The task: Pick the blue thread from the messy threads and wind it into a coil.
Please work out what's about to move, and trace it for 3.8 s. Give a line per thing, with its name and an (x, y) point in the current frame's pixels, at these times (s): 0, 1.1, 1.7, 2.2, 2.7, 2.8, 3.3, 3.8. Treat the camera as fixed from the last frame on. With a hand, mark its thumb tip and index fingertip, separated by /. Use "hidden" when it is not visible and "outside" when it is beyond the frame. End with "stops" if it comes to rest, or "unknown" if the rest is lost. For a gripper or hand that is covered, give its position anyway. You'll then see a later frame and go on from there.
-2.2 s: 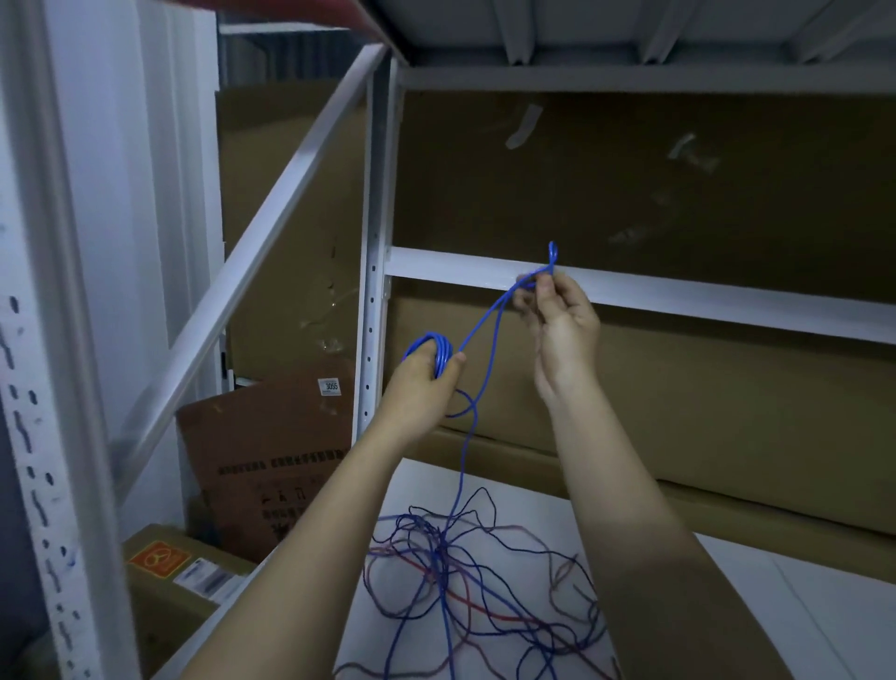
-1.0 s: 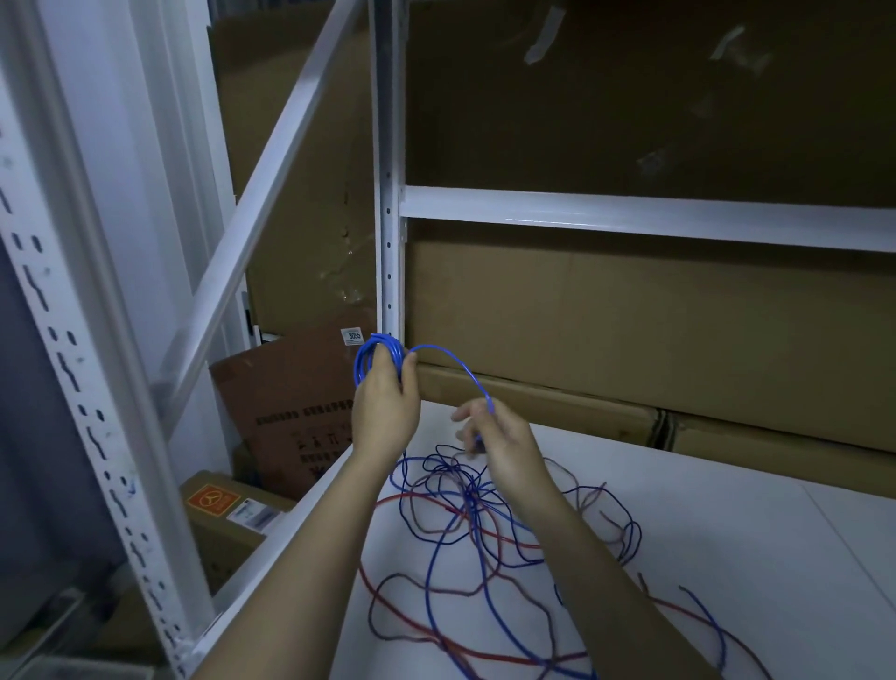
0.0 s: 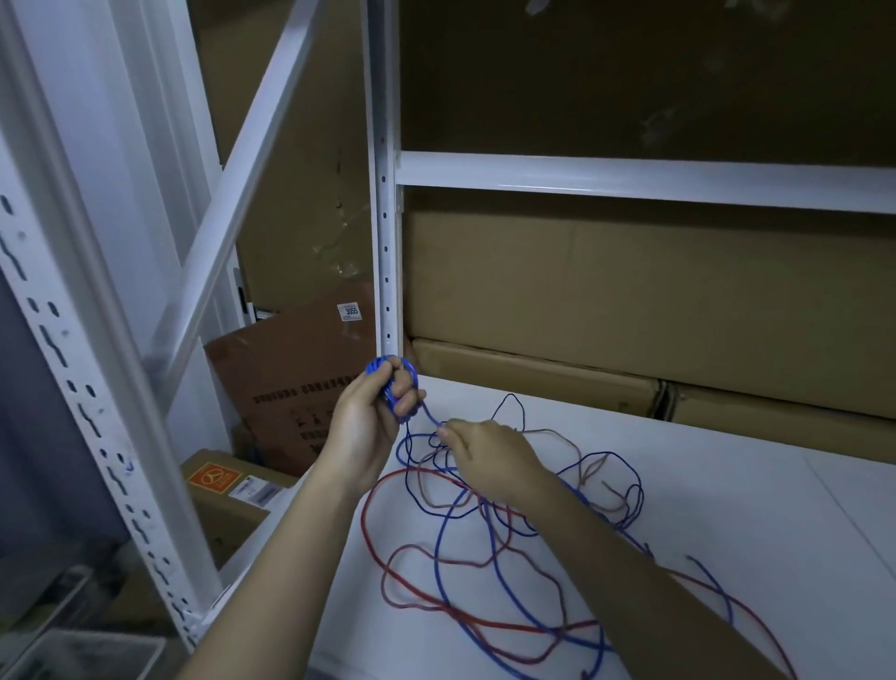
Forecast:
bright blue thread: (395, 386) (424, 490) (452, 424) (426, 374) (419, 385) (417, 385) (458, 393) (503, 361)
tangle of red and dark blue threads: (497, 519) (497, 519) (497, 519) (497, 519) (497, 519) (497, 519) (497, 519) (512, 483)
left hand: (388, 363)/(400, 370) (471, 550)/(439, 512) (472, 416)/(451, 449) (430, 359)/(433, 394) (421, 369)/(420, 407) (421, 371)/(421, 409) (468, 347)/(444, 407) (469, 403)/(475, 431)
right hand: (442, 425)/(448, 443) (493, 535)/(486, 475) (512, 408)/(526, 415) (530, 398)/(520, 413) (538, 373)/(563, 352) (548, 373)/(571, 365) (463, 401)/(449, 386) (516, 359)/(511, 363)

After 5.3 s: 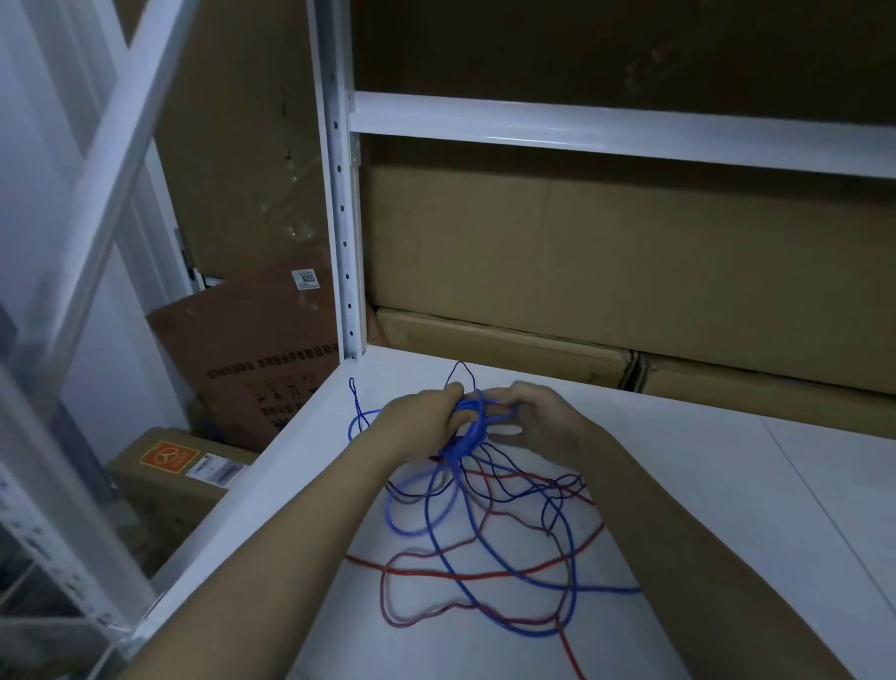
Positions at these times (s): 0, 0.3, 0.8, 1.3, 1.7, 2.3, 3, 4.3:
bright blue thread: (468, 423) (451, 415) (363, 330) (416, 315) (446, 354) (444, 368) (402, 346) (386, 415)
tangle of red and dark blue threads: (487, 491) (487, 491) (476, 470) (491, 476) (491, 476) (491, 476) (491, 476) (483, 474)
left hand: (472, 406)/(453, 409) (451, 390)/(429, 397) (343, 300)/(347, 329) (404, 289)/(386, 305) (454, 335)/(450, 347) (444, 319)/(435, 364) (390, 312)/(408, 332) (397, 392)/(399, 425)
right hand: (483, 402)/(467, 410) (490, 376)/(485, 378) (525, 412)/(526, 420) (463, 300)/(455, 281) (454, 326)/(445, 341) (453, 332)/(431, 337) (433, 445)/(426, 463) (488, 422)/(473, 408)

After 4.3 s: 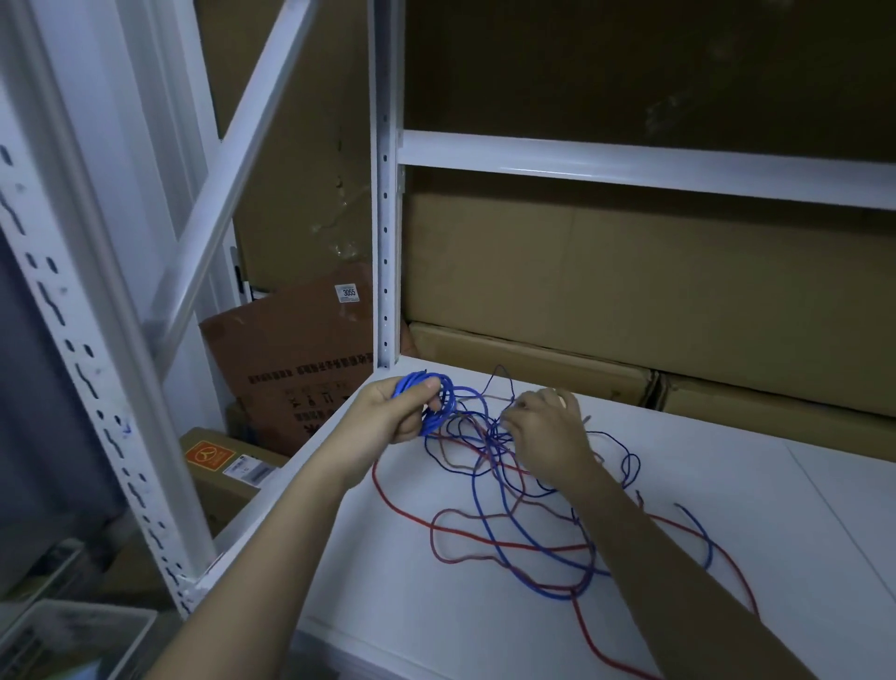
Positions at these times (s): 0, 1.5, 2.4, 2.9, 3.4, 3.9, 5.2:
bright blue thread: (426, 401) (475, 412) (426, 379) (443, 368) (443, 345) (434, 346) (438, 383)
tangle of red and dark blue threads: (507, 470) (522, 479) (511, 472) (508, 463) (495, 452) stops
left hand: (436, 382)/(436, 410) (512, 414)/(477, 438) (453, 392)/(435, 393) (466, 363)/(448, 383) (470, 333)/(460, 362) (460, 334)/(444, 365) (459, 399)/(448, 402)
right hand: (512, 423)/(499, 410) (515, 414)/(516, 408) (475, 424)/(469, 420) (474, 439)/(497, 446) (540, 329)/(535, 334) (518, 331)/(514, 342) (473, 447)/(471, 447)

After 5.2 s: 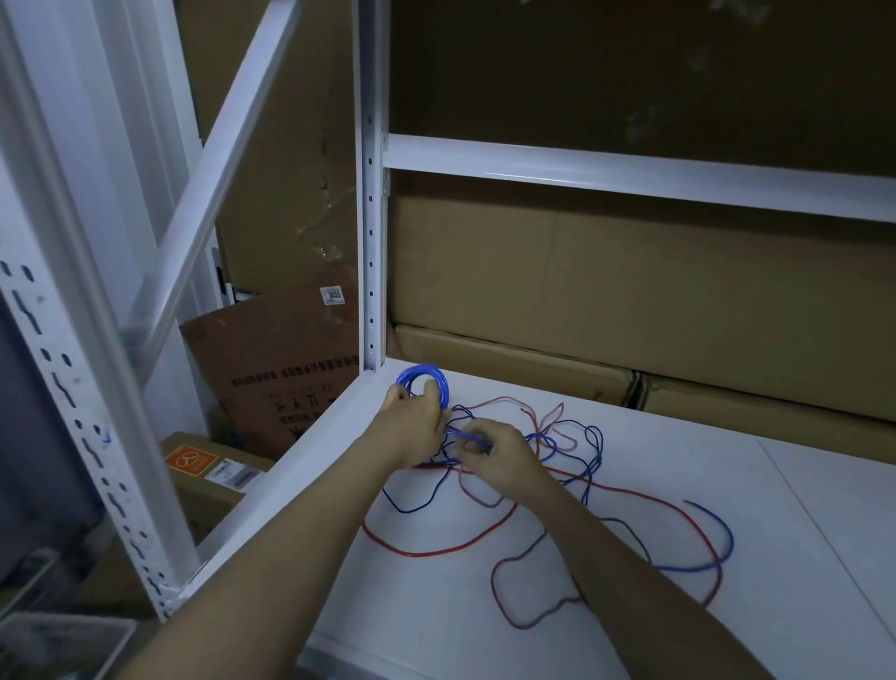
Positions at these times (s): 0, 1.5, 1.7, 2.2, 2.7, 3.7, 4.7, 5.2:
bright blue thread: (424, 387) (442, 447) (451, 429) (439, 393) (421, 351) (425, 347) (413, 420) (418, 375)
left hand: (445, 403)/(435, 406) (458, 438)/(448, 467) (468, 423)/(459, 455) (456, 385)/(449, 418) (434, 338)/(438, 374) (414, 304)/(420, 342) (458, 454)/(409, 444) (448, 361)/(417, 393)
right hand: (459, 450)/(457, 449) (513, 512)/(513, 459) (512, 501)/(508, 475) (507, 409)/(511, 378) (484, 313)/(490, 321) (503, 284)/(504, 311) (491, 399)/(488, 405) (447, 442)/(444, 446)

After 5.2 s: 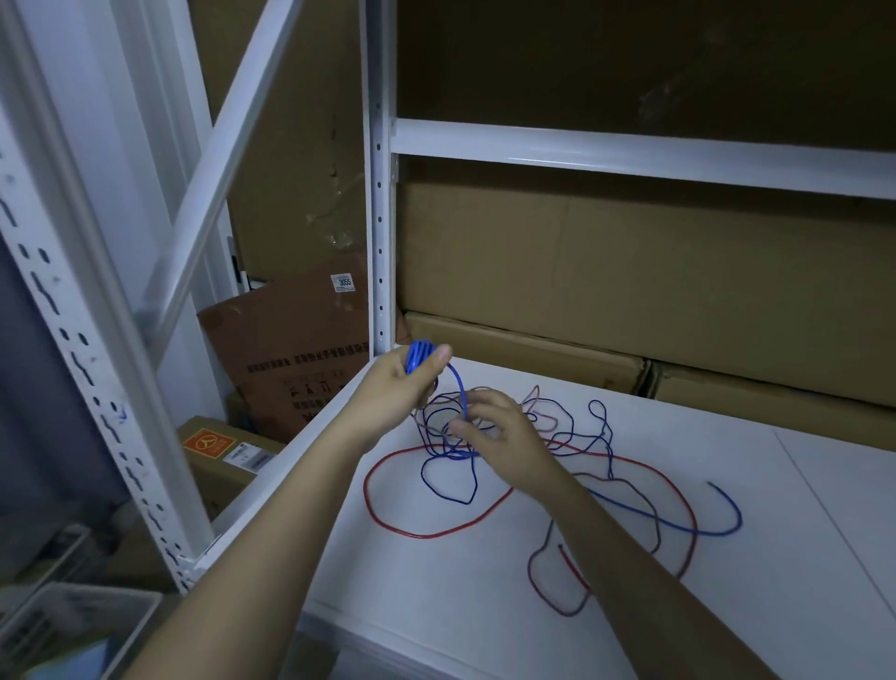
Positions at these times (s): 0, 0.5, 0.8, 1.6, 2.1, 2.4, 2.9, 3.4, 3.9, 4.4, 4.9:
bright blue thread: (421, 359) (451, 398) (416, 335) (404, 346) (418, 400) (434, 410) (440, 343) (442, 317) (434, 291) (426, 279) (418, 280)
tangle of red and dark blue threads: (504, 451) (504, 451) (504, 451) (504, 451) (504, 451) (504, 451) (523, 388) (515, 410) (511, 375) (475, 397) (459, 403)
left hand: (451, 344)/(420, 376) (461, 357)/(439, 405) (392, 287)/(388, 343) (372, 302)/(397, 333) (459, 417)/(420, 425) (459, 419)/(429, 429) (464, 341)/(441, 358) (467, 309)/(442, 328) (454, 277)/(439, 309) (443, 268)/(428, 302) (434, 265)/(424, 298)
right hand: (451, 425)/(447, 429) (480, 317)/(474, 320) (453, 392)/(453, 430) (470, 377)/(471, 399) (470, 435)/(467, 430) (478, 436)/(490, 441) (524, 285)/(535, 295) (534, 257)/(534, 257) (526, 221)/(530, 230) (520, 219)/(519, 222) (530, 188)/(514, 197)

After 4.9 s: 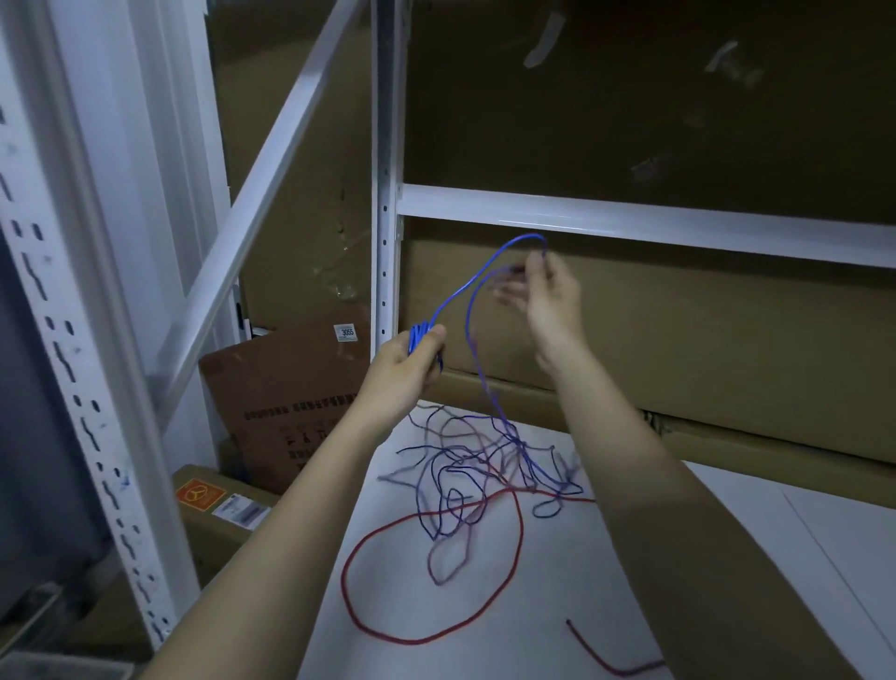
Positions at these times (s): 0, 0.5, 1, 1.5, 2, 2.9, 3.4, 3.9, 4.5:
bright blue thread: (424, 341) (446, 417) (430, 406) (446, 496) (406, 462) (445, 414) (467, 410) (464, 389) (453, 389)
tangle of red and dark blue threads: (473, 484) (476, 524) (476, 524) (476, 524) (482, 503) (490, 506) (488, 522) (513, 490) (501, 533)
left hand: (440, 327)/(430, 359) (439, 375)/(440, 417) (457, 398)/(466, 431) (477, 529)/(445, 520) (433, 451)/(409, 484) (471, 400)/(444, 433) (496, 398)/(478, 427) (493, 373)/(479, 413) (440, 351)/(445, 373)
right hand: (531, 256)/(517, 265) (537, 326)/(520, 341) (459, 479)/(461, 482) (465, 524)/(463, 521) (579, 452)/(567, 483) (546, 493)/(537, 489) (516, 484)/(513, 484) (546, 322)/(544, 322) (490, 405)/(488, 414)

